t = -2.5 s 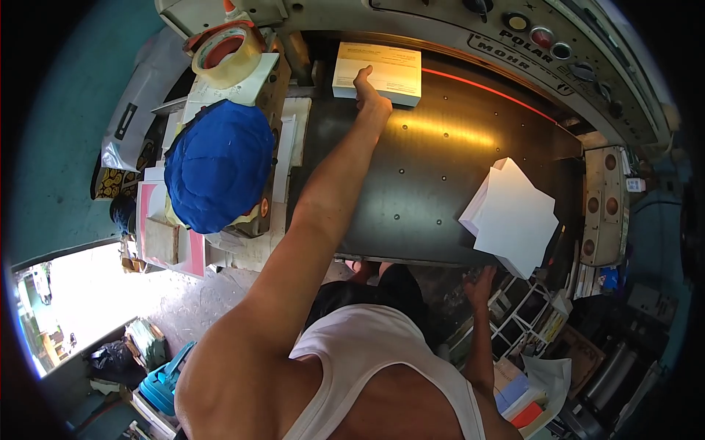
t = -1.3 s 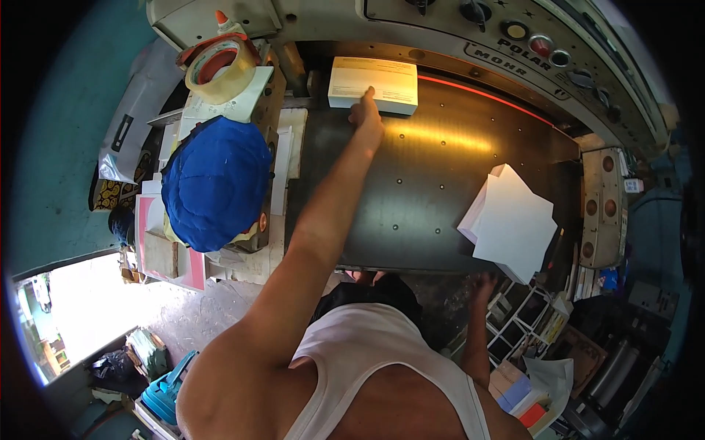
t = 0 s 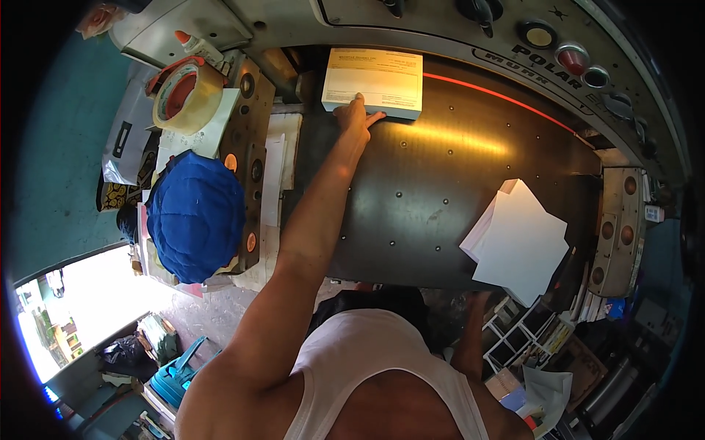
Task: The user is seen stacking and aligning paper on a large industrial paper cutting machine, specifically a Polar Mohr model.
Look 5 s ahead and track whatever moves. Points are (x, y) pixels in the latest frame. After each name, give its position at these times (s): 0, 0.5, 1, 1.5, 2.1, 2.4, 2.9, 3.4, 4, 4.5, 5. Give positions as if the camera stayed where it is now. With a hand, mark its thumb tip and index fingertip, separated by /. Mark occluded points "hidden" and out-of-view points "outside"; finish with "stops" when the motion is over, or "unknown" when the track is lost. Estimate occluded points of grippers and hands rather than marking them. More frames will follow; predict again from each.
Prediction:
left hand: (358, 94)/(357, 101) (362, 94)/(346, 106) (363, 94)/(350, 104) (361, 95)/(352, 105) (337, 103)/(331, 112) (335, 104)/(321, 93) (347, 106)/(326, 93) (337, 117)/(317, 104) (332, 112)/(325, 103) (322, 100)/(304, 96) (341, 87)/(320, 81)
right hand: (496, 276)/(488, 267) (491, 273)/(485, 267) (500, 280)/(494, 271) (500, 277)/(493, 271) (425, 266)/(433, 264) (428, 118)/(454, 114) (438, 98)/(450, 92) (346, 131)/(349, 127) (340, 119)/(346, 120) (435, 111)/(445, 110) (433, 112)/(438, 110)

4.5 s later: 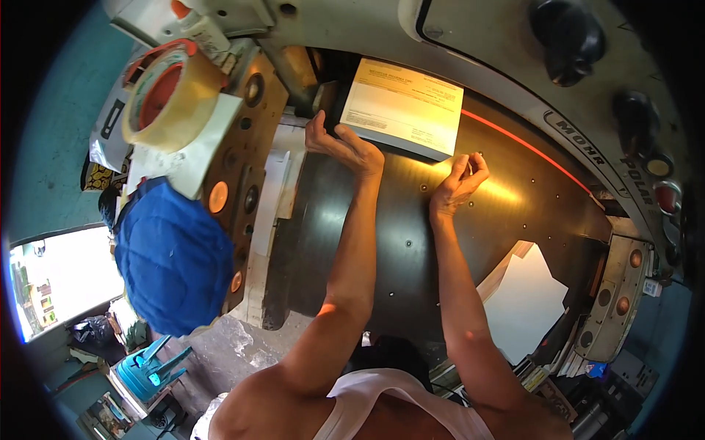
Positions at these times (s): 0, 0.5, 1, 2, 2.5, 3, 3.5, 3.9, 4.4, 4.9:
left hand: (344, 121)/(322, 111) (369, 110)/(344, 96) (369, 108)/(338, 94) (398, 100)/(387, 117) (403, 106)/(392, 110) (405, 104)/(386, 116) (405, 103)/(384, 116) (405, 105)/(390, 108) (405, 107)/(397, 99) (404, 106)/(389, 93)
right hand: (466, 156)/(475, 155) (463, 157)/(467, 154) (460, 156)/(466, 154) (422, 221)/(450, 211) stops

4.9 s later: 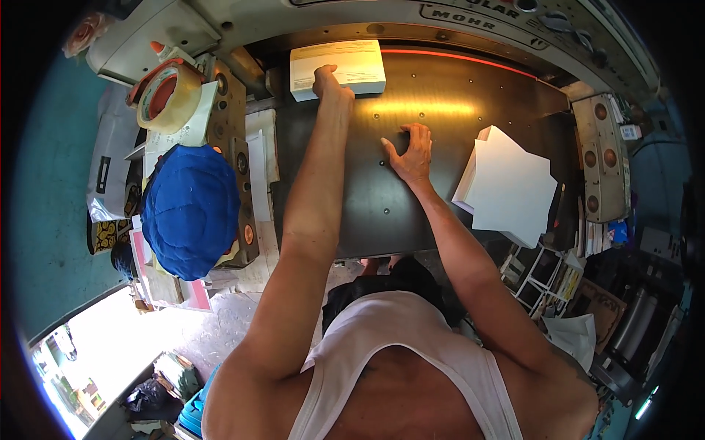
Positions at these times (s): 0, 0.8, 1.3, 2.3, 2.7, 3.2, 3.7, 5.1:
thin bunch of blank white sheets: (512, 187) (512, 187) (516, 190) (361, 120) (341, 75) (334, 63) stops
left hand: (335, 63)/(322, 62) (436, 125)/(415, 117) (481, 146)/(473, 144) (316, 162)/(314, 166) (306, 109)/(306, 114) (309, 93)/(278, 94) (307, 92)/(286, 84) (307, 92)/(286, 85)
right hand: (384, 140)/(404, 127) (530, 243)/(542, 244) (527, 240)/(537, 236) (385, 127)/(387, 116) (379, 93)/(388, 93) (374, 76)/(385, 70) (375, 90)/(389, 74) (377, 86)/(381, 72)

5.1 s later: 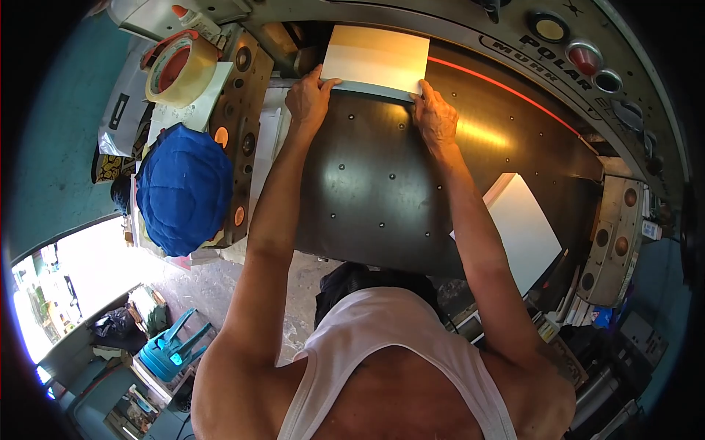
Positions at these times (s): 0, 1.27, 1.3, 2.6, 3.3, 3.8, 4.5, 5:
thick stack of white paper: (522, 230) (508, 239) (508, 240) (521, 242) (526, 220) (524, 212) (555, 223) (557, 220)
left hand: (339, 80)/(319, 66) (466, 223)/(459, 204) (467, 223)/(460, 204) (496, 241)/(481, 228) (517, 202)/(506, 194) (521, 189)/(508, 179) (516, 213)/(524, 178) (527, 211)/(530, 171)
right hand: (413, 94)/(422, 81) (513, 282)/(508, 275) (511, 281)/(507, 275) (536, 275)/(529, 267) (556, 226)/(546, 225) (557, 215)/(545, 212) (565, 252)/(584, 234) (570, 249)/(584, 233)

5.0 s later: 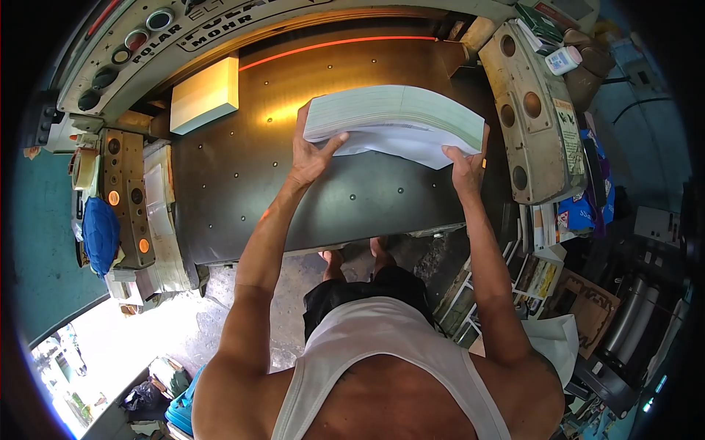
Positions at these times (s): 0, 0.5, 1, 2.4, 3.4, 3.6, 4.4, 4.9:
thick stack of white paper: (394, 122) (395, 124) (393, 124) (302, 81) (290, 62) (291, 70) (294, 68) (289, 64)
left hand: (346, 135)/(325, 97) (345, 148)/(321, 103) (352, 140)/(321, 104) (256, 141)/(255, 148) (260, 71)/(269, 82) (262, 87)/(271, 93) (265, 78)/(268, 100) (254, 74)/(266, 97)
right hand: (452, 148)/(464, 120) (456, 151)/(474, 113) (457, 150)/(466, 125) (324, 101)/(329, 101) (308, 65)/(316, 69) (311, 79)/(316, 77) (315, 65)/(328, 79) (311, 63)/(320, 68)

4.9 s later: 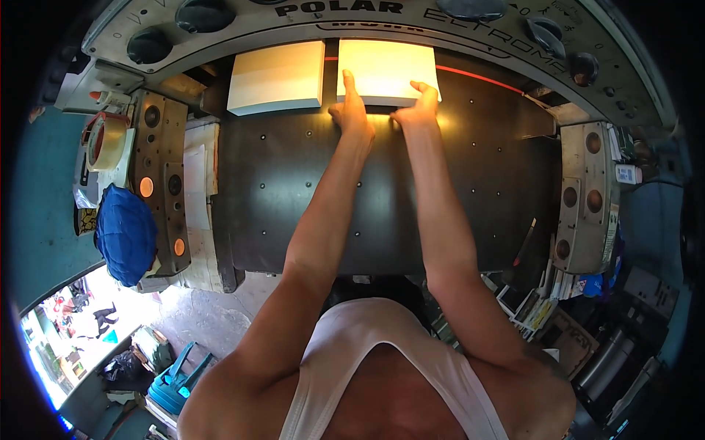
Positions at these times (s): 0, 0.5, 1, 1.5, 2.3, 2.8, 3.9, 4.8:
thin bunch of blank white sheets: (277, 74) (277, 74) (277, 74) (277, 74) (277, 74) (277, 74) (302, 58) (286, 74)
thick stack of white paper: (388, 73) (386, 76) (386, 75) (385, 75) (385, 74) (386, 74) (405, 68) (373, 74)
left hand: (350, 73)/(349, 99) (362, 111)/(327, 92) (356, 104)/(336, 93) (353, 97)/(336, 85) (353, 105)/(339, 89) (308, 130)/(284, 119) (261, 65)/(257, 69) (256, 74)/(235, 70)
right hand: (414, 82)/(413, 86) (415, 115)/(445, 84) (418, 108)/(437, 87) (416, 105)/(428, 100) (417, 107)/(432, 95) (434, 87)/(442, 82) (440, 72)/(436, 69) (411, 87)/(437, 75)

